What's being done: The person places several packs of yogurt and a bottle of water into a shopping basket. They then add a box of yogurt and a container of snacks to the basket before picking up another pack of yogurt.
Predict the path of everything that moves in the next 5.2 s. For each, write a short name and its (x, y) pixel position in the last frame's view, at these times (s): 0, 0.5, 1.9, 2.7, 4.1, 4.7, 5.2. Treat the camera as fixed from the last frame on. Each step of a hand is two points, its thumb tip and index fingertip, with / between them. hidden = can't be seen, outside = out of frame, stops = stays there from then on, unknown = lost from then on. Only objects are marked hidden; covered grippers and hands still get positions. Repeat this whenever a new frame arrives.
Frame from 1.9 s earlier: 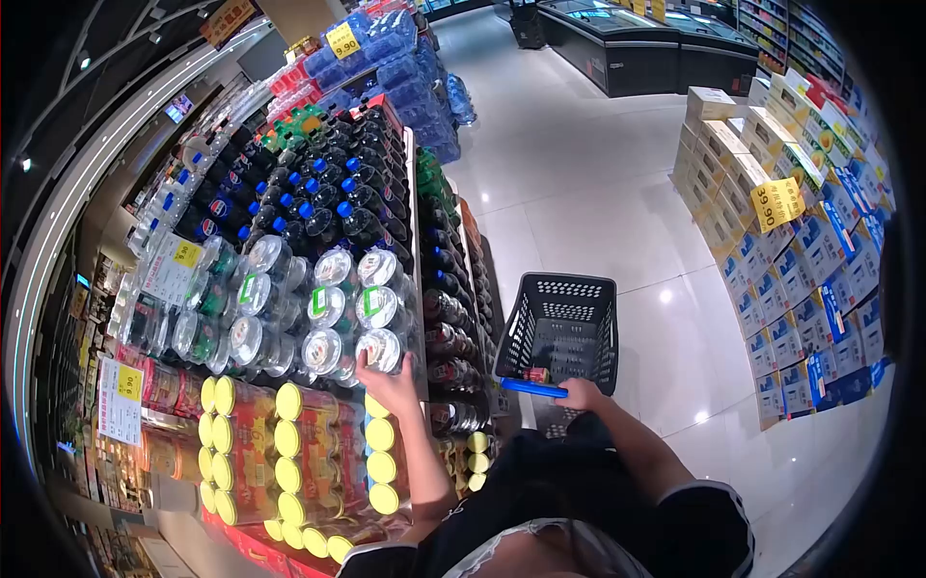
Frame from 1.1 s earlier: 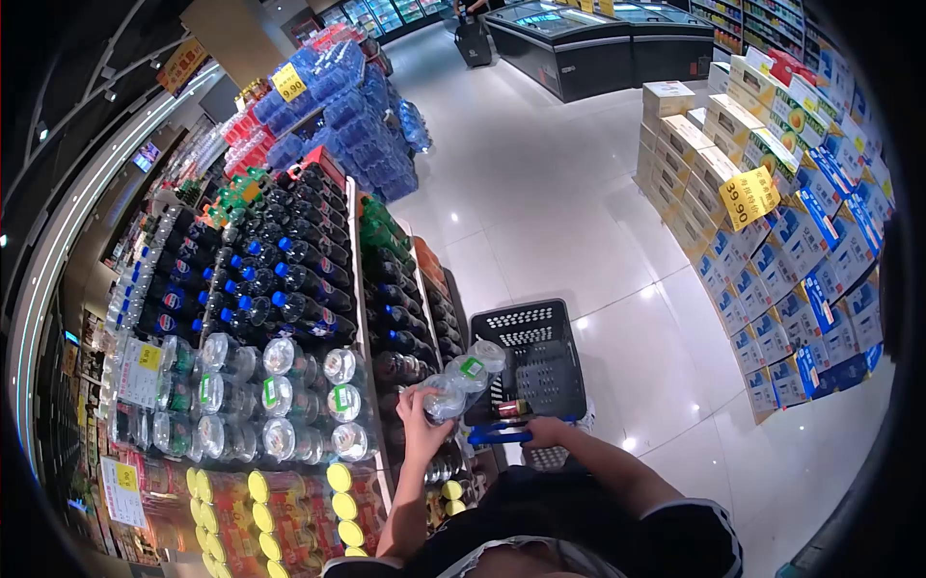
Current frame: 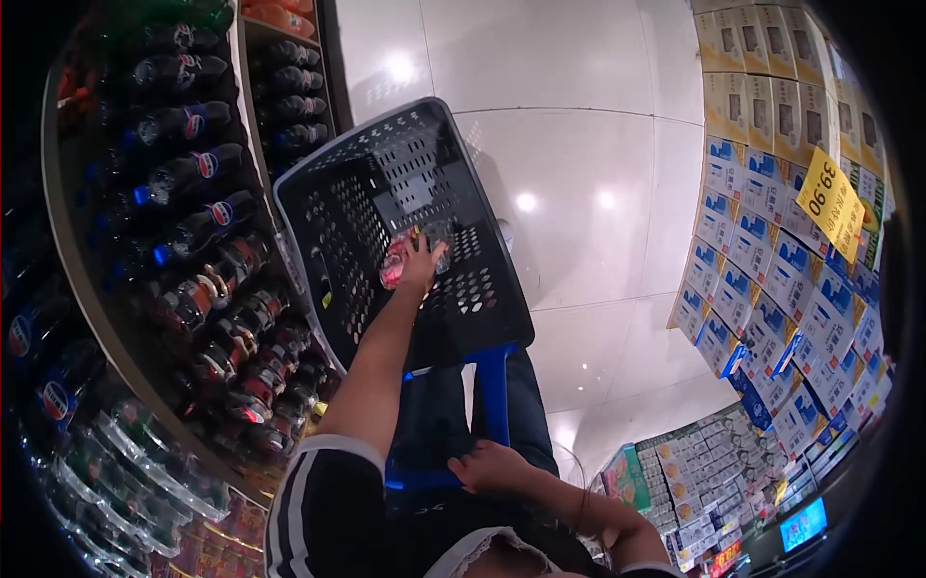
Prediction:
black shopping basket with blue handle: (405, 243) (381, 226) outside hidden hidden outside outside
clear pack of silver-lidded cups with green label: (438, 246) (415, 8) stops
left hand: (424, 272)/(444, 244) (429, 284)/(423, 259) (311, 148)/(232, 96) unknown
right hand: (468, 481)/(464, 469) (452, 481)/(447, 457) (348, 157)/(363, 113) outside outside outside outside

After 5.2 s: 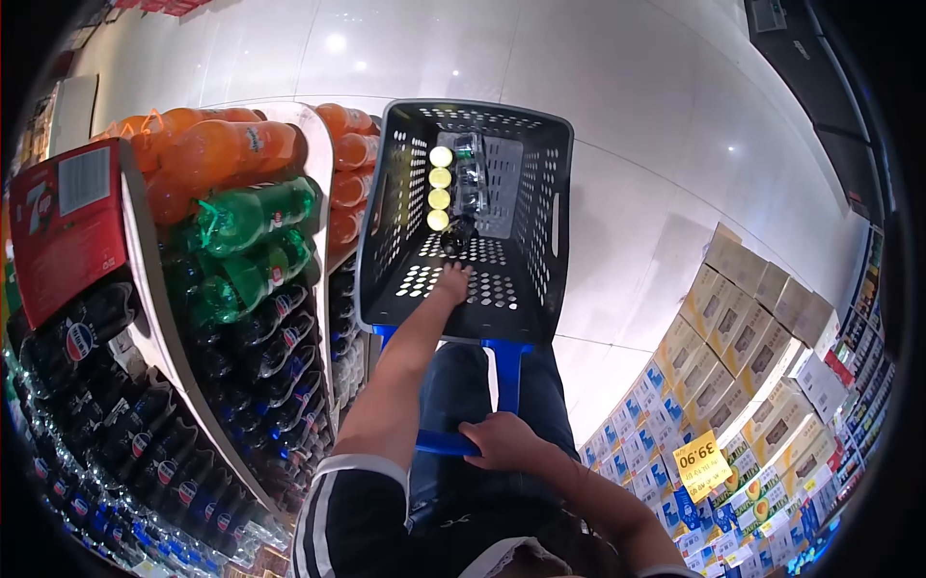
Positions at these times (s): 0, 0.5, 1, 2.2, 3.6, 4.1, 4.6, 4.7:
black shopping basket with blue handle: (467, 224) (451, 267) (448, 331) (427, 1) outside outside (112, 13) (108, 18)
left hand: (464, 289)/(469, 268) (471, 366)/(466, 345) (436, 446)/(422, 421) (443, 186)/(425, 164) outside outside unknown
right hand: (469, 458)/(467, 436) (465, 448)/(473, 435) (445, 435)/(452, 420) (470, 182)/(471, 159) outside outside outside outside

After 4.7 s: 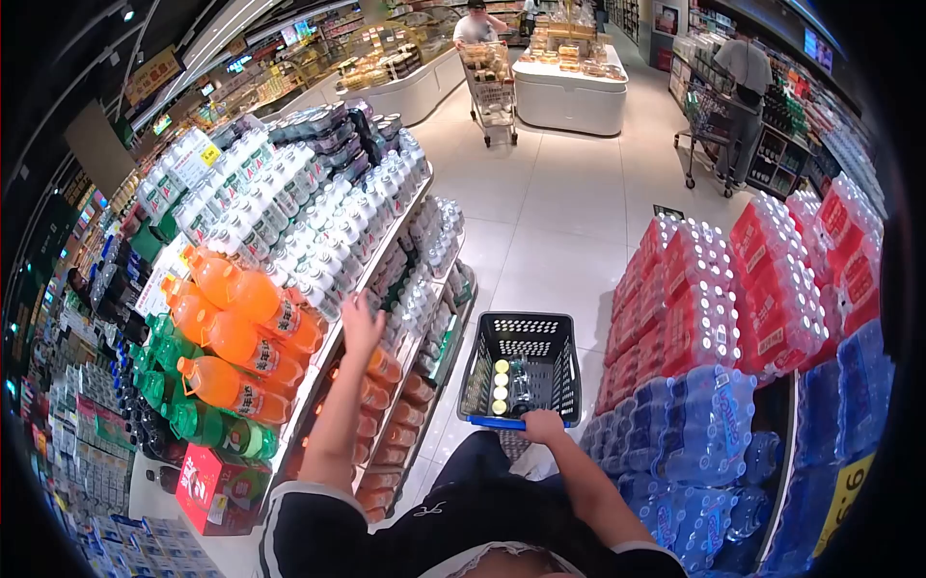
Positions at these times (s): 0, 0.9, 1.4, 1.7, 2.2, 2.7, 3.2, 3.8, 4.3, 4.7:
black shopping basket with blue handle: (521, 371) (519, 284) (523, 282) (527, 292) (525, 301) (519, 314) (524, 283) (524, 263) (520, 212) (517, 176)
pack of small white AD milk bottles: (313, 298) (325, 279) (411, 284) (496, 306) (522, 347) (514, 350) (524, 306) stops
left hand: (380, 313)/(362, 290) (336, 277)/(321, 267) (406, 274)/(390, 274) (488, 307)/(481, 298) (513, 355)/(511, 345) (505, 371)/(500, 369) (522, 342)/(520, 348) (524, 306)/(518, 314) (519, 238)/(510, 246) (525, 196)/(516, 205)
right hand: (521, 434)/(524, 426) (531, 342)/(534, 335) (528, 346)/(535, 343) (539, 365)/(545, 360) (539, 372)/(545, 364) (541, 364)/(542, 353) (531, 348)/(537, 341) (524, 329)/(532, 329) (513, 256)/(525, 260) (521, 208)/(531, 210)

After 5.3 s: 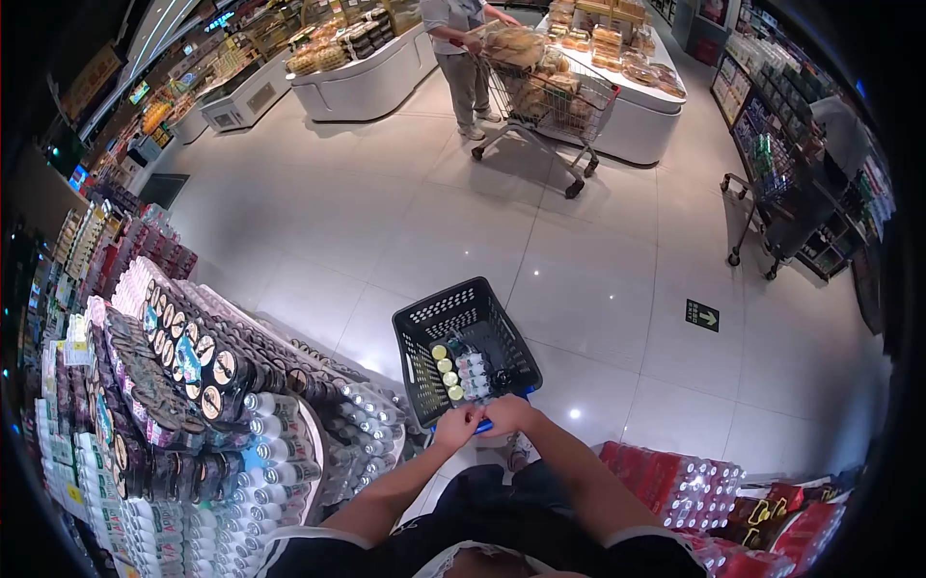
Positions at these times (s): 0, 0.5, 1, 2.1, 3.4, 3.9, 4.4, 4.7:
black shopping basket with blue handle: (464, 354) (425, 310) (394, 291) (347, 277) (320, 279) (316, 273) stops
black pack of jelly cups with blue label: (195, 368) (195, 368) (195, 368) (195, 368) (198, 369) (205, 373) (195, 360) (171, 320)
left hand: (483, 408)/(475, 417) (445, 323)/(446, 338) (405, 291)/(409, 299) (356, 251)/(356, 264) (218, 400)/(219, 427) (227, 412)/(230, 435) (206, 384)/(211, 419) (167, 310)/(157, 367)
right hand: (480, 438)/(493, 422) (456, 346)/(463, 331) (420, 301)/(421, 289) (366, 258)/(366, 254) (325, 273)/(329, 266) (195, 318)/(192, 320) (196, 317)/(192, 323) (185, 273)/(179, 294)

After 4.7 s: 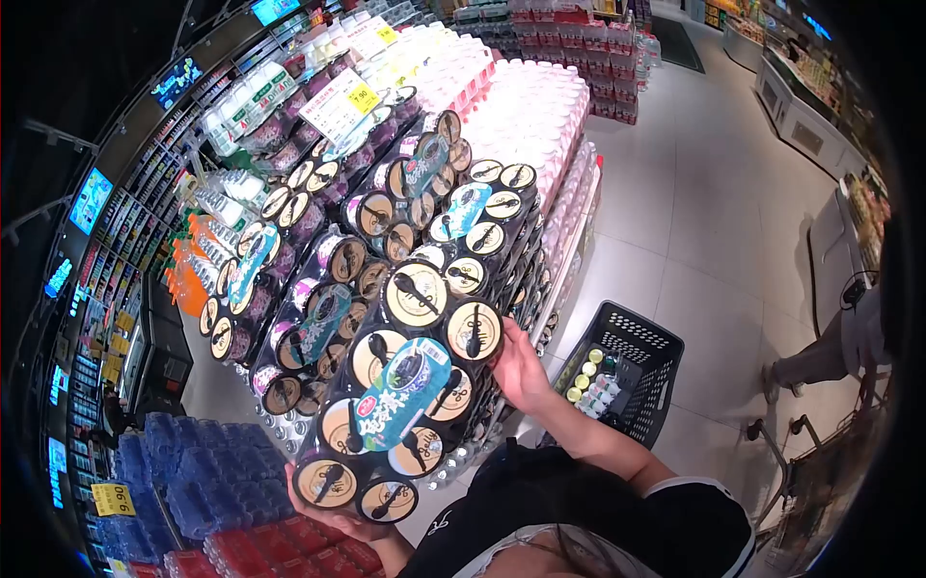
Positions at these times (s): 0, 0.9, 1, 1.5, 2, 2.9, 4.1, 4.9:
black shopping basket with blue handle: (622, 376) (622, 376) (622, 376) (622, 376) (622, 376) (655, 294) (679, 176) (661, 138)
black pack of jelly cups with blue label: (401, 393) (627, 395) (627, 393) (607, 402) (605, 376) (632, 189) stops
left hand: (333, 523)/(286, 477) (598, 391)/(596, 381) (606, 395)/(605, 392) (592, 394)/(594, 398) (610, 410)/(609, 403) (640, 361)/(629, 362) (694, 195)/(684, 203) (666, 162)/(666, 160)
right hand: (522, 333)/(491, 317) (657, 397)/(657, 391) (648, 403)/(640, 405) (620, 407)/(613, 412) (608, 394)/(614, 390) (641, 369)/(633, 364) (697, 216)/(701, 208) (688, 156)/(689, 152)

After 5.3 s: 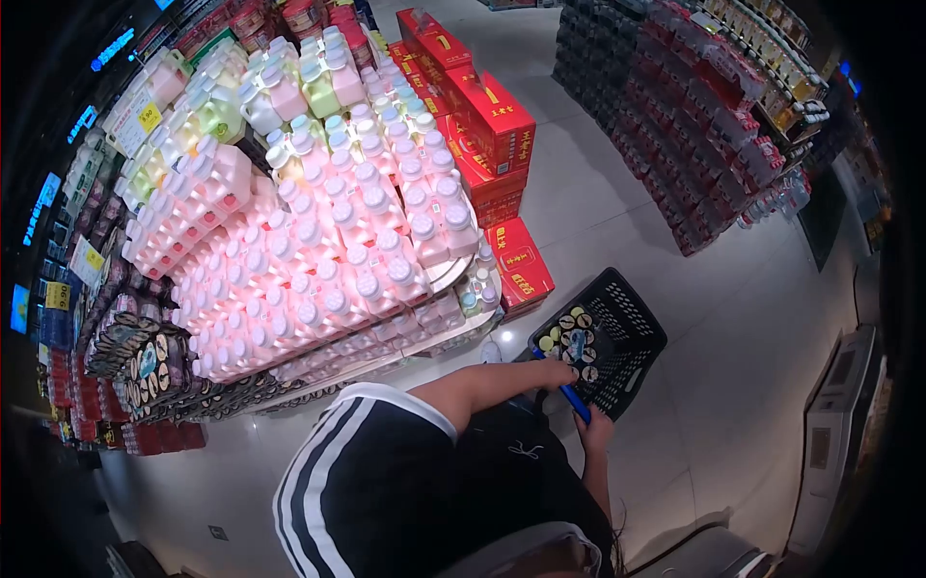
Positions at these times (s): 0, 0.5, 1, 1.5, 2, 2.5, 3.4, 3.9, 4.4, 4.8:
black shopping basket with blue handle: (599, 344) (628, 317) (653, 297) (663, 292) (659, 286) (656, 286) (671, 246) (671, 211) (653, 174) (628, 151)
pack of pink yogurt bottles: (441, 224) (445, 220) (444, 222) (658, 279) (653, 275) (616, 294) (706, 198) stops
left hand: (557, 390)/(565, 385) (451, 204)/(447, 192) (452, 207)/(440, 207) (666, 265)/(662, 273) (653, 286)/(647, 288) (605, 312)/(599, 316) (682, 299)/(679, 294) (695, 258)/(688, 253) (697, 209)/(687, 207) (678, 175)/(667, 175)
right hand: (575, 418)/(587, 417) (616, 376)/(626, 378) (650, 356)/(657, 352) (660, 353)/(663, 345) (657, 358)/(658, 354) (662, 357)/(663, 353) (695, 305)/(697, 301) (702, 263)/(703, 255) (698, 211)/(697, 206) (681, 178)/(679, 174)

